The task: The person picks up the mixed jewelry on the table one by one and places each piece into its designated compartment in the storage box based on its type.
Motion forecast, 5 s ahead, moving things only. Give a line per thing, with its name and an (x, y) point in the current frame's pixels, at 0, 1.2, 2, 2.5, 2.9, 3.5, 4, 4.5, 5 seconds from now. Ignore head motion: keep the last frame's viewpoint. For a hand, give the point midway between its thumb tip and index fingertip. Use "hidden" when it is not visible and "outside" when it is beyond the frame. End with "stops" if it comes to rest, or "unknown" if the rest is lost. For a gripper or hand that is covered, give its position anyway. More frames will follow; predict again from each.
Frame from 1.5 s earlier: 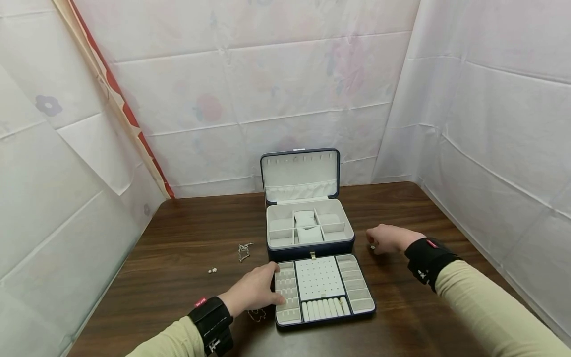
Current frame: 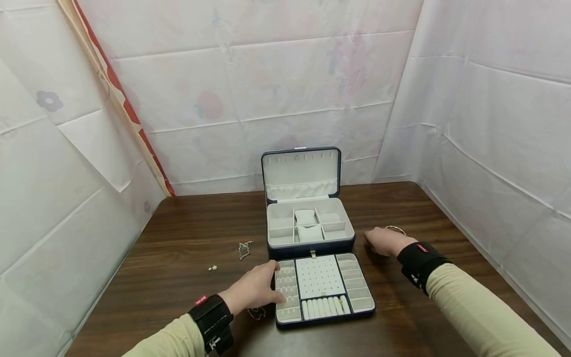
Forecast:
right hand: (365, 249) (367, 252) (365, 248) (366, 240) (362, 240) (363, 237) (362, 234) (360, 232) (353, 231)

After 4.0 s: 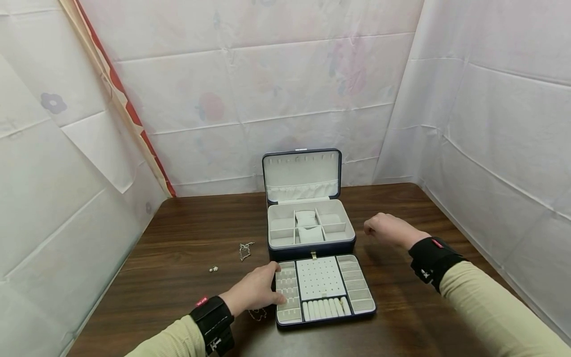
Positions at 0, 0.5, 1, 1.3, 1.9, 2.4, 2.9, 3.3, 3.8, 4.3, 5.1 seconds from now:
right hand: (362, 235) (360, 233) (354, 232) (350, 232) (345, 235) (342, 239) (338, 247) (337, 253) (334, 255) (330, 255) (324, 258)

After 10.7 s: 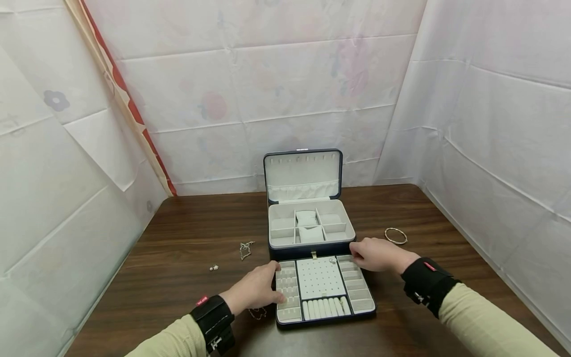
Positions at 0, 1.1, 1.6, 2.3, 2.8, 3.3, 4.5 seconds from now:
left hand: (276, 287) (275, 287) (259, 271) (218, 260) (208, 262) (207, 263) (206, 268)

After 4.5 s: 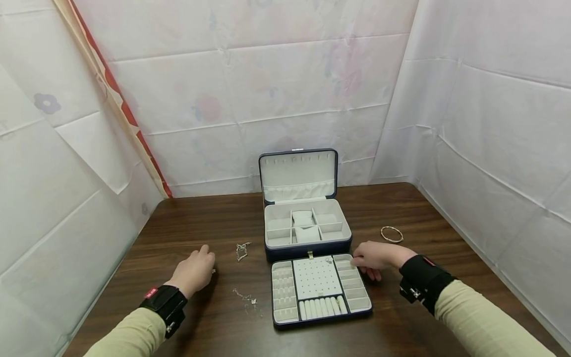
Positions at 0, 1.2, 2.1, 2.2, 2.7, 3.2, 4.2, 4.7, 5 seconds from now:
pearl stud earring: hidden hidden (227, 254) (228, 255) hidden hidden (273, 254) (282, 256) (288, 258)
left hand: (202, 270) (203, 268) (216, 255) (221, 254) (234, 248) (245, 247) (267, 250) (275, 251) (280, 253)

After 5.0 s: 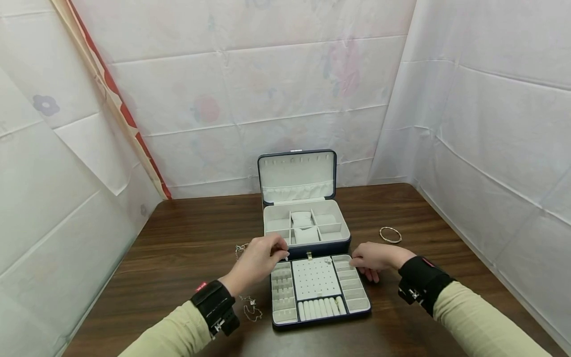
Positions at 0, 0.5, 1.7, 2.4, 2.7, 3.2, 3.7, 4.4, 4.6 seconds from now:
pearl stud earring: (286, 259) (295, 259) (309, 258) hidden hidden hidden hidden hidden hidden
left hand: (279, 254) (287, 255) (301, 260) (307, 258) (309, 258) stops

